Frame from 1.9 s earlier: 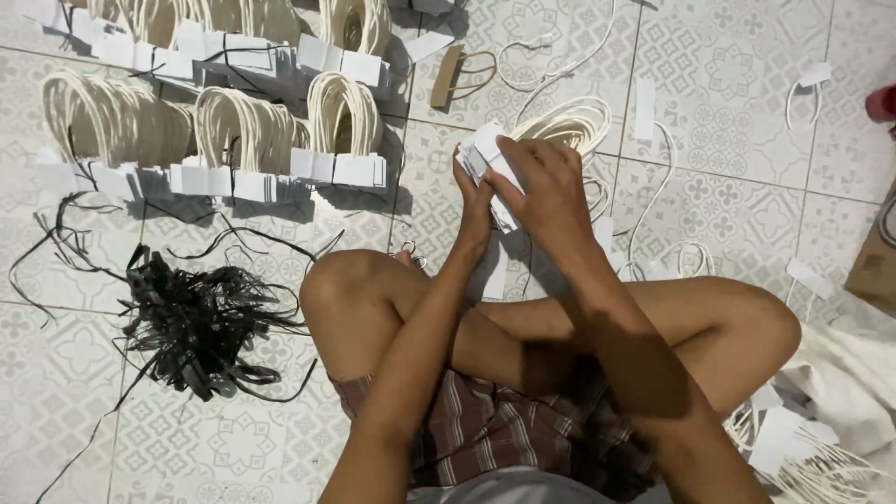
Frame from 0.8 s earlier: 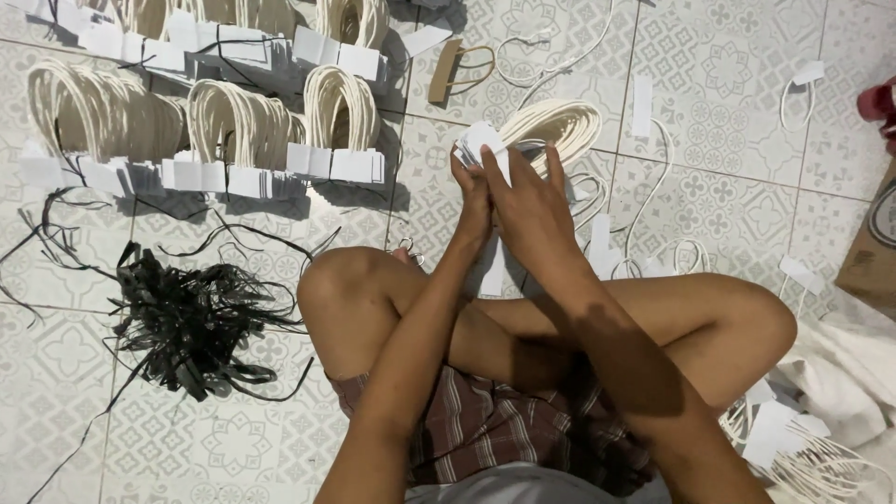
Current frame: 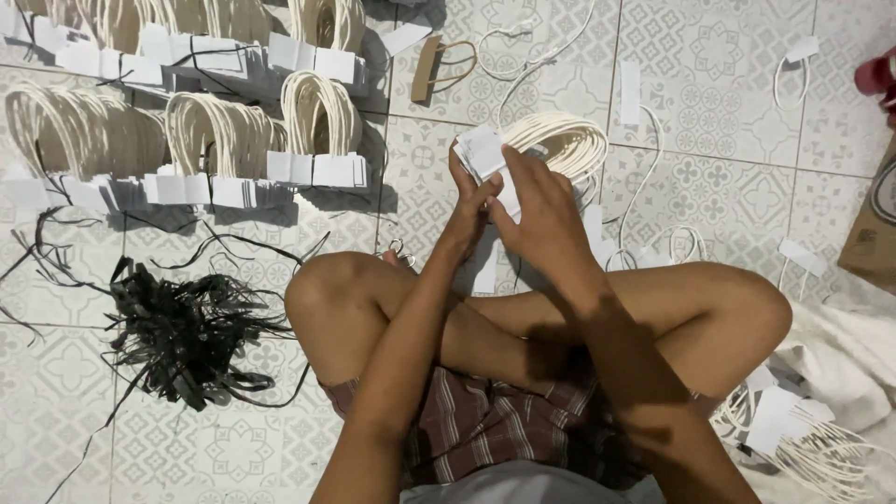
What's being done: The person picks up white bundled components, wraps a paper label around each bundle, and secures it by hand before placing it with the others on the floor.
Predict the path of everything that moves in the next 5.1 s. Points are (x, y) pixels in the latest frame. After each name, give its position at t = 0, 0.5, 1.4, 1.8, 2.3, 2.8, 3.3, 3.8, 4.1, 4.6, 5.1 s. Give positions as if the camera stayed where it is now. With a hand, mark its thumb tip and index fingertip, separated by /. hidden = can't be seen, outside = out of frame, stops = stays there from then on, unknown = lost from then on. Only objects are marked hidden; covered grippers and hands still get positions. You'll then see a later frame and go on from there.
thick bundle of white cord handles with paper tabs: (532, 151) (543, 157) (512, 163) (517, 171) (519, 174) (524, 186) (520, 175) (506, 164) (523, 181) (518, 170) (498, 149)
left hand: (500, 174)/(454, 142) (517, 190)/(463, 142) (488, 188)/(443, 150) (489, 190)/(454, 150) (495, 184)/(458, 144) (509, 189)/(473, 144) (500, 182)/(460, 143) (450, 171)/(483, 162) (456, 179)/(491, 180) (464, 178)/(493, 182) (473, 169)/(433, 168)
right hand: (494, 201)/(504, 150) (488, 176)/(510, 137) (518, 160)/(566, 140) (540, 166)/(587, 146) (533, 179)/(595, 131) (561, 172)/(554, 163) (548, 159)/(571, 111) (550, 180)/(568, 173) (530, 222)/(552, 177) (553, 186)/(566, 167) (485, 219)/(505, 189)

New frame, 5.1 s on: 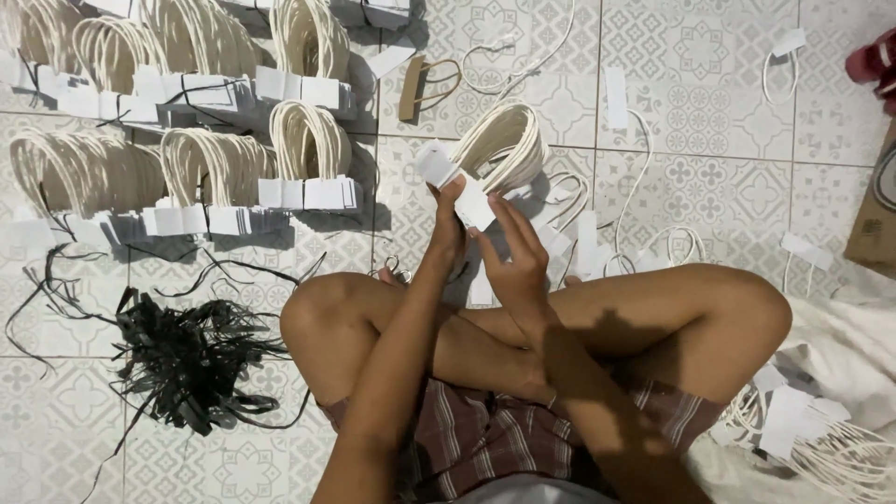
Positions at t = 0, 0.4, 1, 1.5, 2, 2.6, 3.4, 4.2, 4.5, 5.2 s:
thick bundle of white cord handles with paper tabs: (487, 158) (496, 164) (509, 165) (518, 175) (511, 165) (530, 171) (484, 168) (454, 163) (456, 161) (417, 141)
left hand: (465, 179)/(429, 178) (474, 180)/(425, 155) (485, 184)/(434, 146) (496, 186)/(450, 143) (498, 183)/(444, 142) (511, 208)/(499, 171) (470, 176)/(417, 155) (450, 171)/(386, 157) (449, 166)/(383, 156) (402, 154)/(381, 152)
right hand: (475, 228)/(492, 199) (490, 209)/(504, 205) (489, 167)/(493, 182) (489, 174)/(492, 201) (481, 203)/(518, 181) (455, 197)/(508, 198) (502, 216)/(513, 185) (560, 196)/(582, 174) (567, 192)/(569, 177) (554, 183)/(559, 167)

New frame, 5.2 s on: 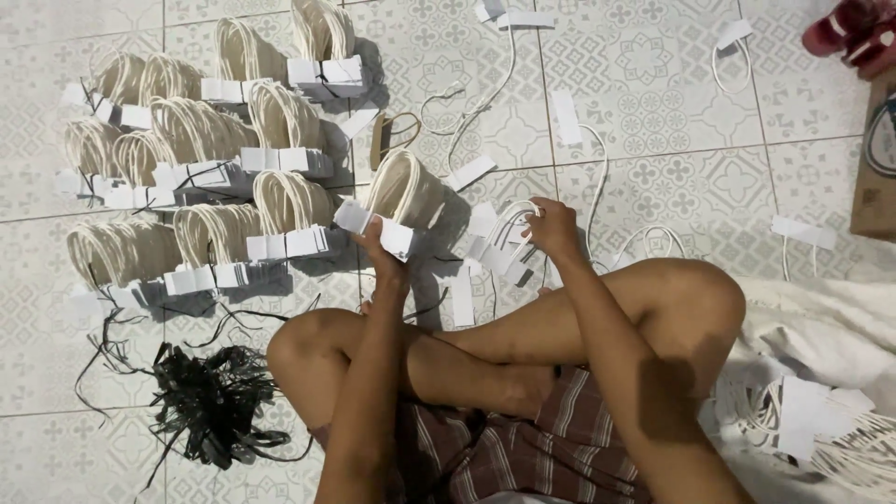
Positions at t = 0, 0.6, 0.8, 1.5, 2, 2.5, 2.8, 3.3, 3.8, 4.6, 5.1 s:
thick bundle of white cord handles with paper tabs: (391, 203) (399, 214) (392, 217) (415, 219) (431, 230) (473, 242) (480, 248) (494, 251) (495, 246) (484, 238) (483, 232)
small bunch of white cord handles with paper tabs: (507, 241) (501, 236) (497, 236) (573, 285) (593, 338) (602, 348) (591, 336) (594, 318) (466, 276) (454, 267) (449, 259)
left hand: (375, 215)/(366, 217) (390, 225)/(349, 223) (383, 234)/(347, 223) (396, 237)/(354, 220) (416, 254)/(364, 224) (450, 275)/(397, 235) (457, 278)/(403, 236) (473, 267)/(420, 233) (468, 269)/(433, 241) (465, 264)/(433, 239) (457, 259)/(436, 240)
right hand: (528, 216)/(532, 201) (500, 271)/(488, 236) (499, 269)/(499, 228) (590, 289)/(590, 275) (608, 334)/(613, 287) (684, 325)/(634, 297) (651, 315)/(628, 284) (580, 302)/(603, 275) (453, 290)/(462, 252) (444, 277)/(447, 248) (439, 268)/(440, 241)

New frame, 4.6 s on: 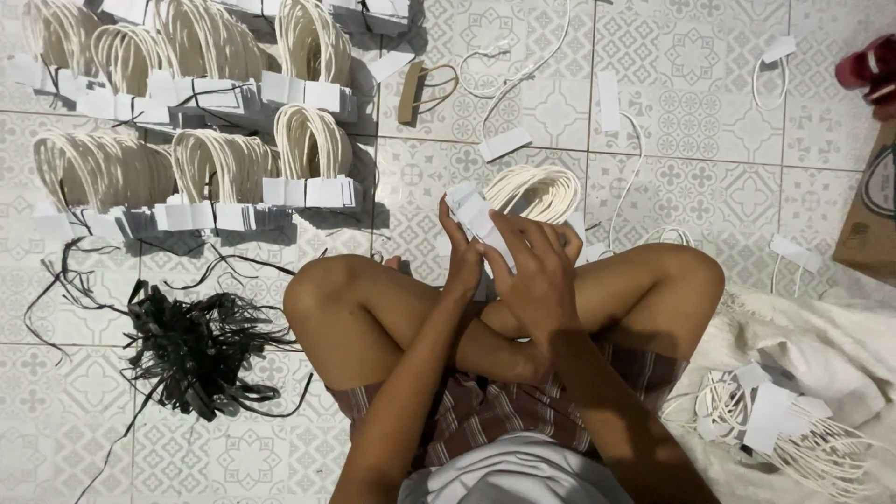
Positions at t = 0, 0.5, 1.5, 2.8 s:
left hand: (482, 232)/(445, 199) (477, 226)/(448, 202) (457, 230)/(456, 210) (492, 230)/(485, 211)
right hand: (480, 244)/(491, 212) (474, 234)/(483, 204) (468, 244)/(475, 205) (466, 240)/(499, 238)

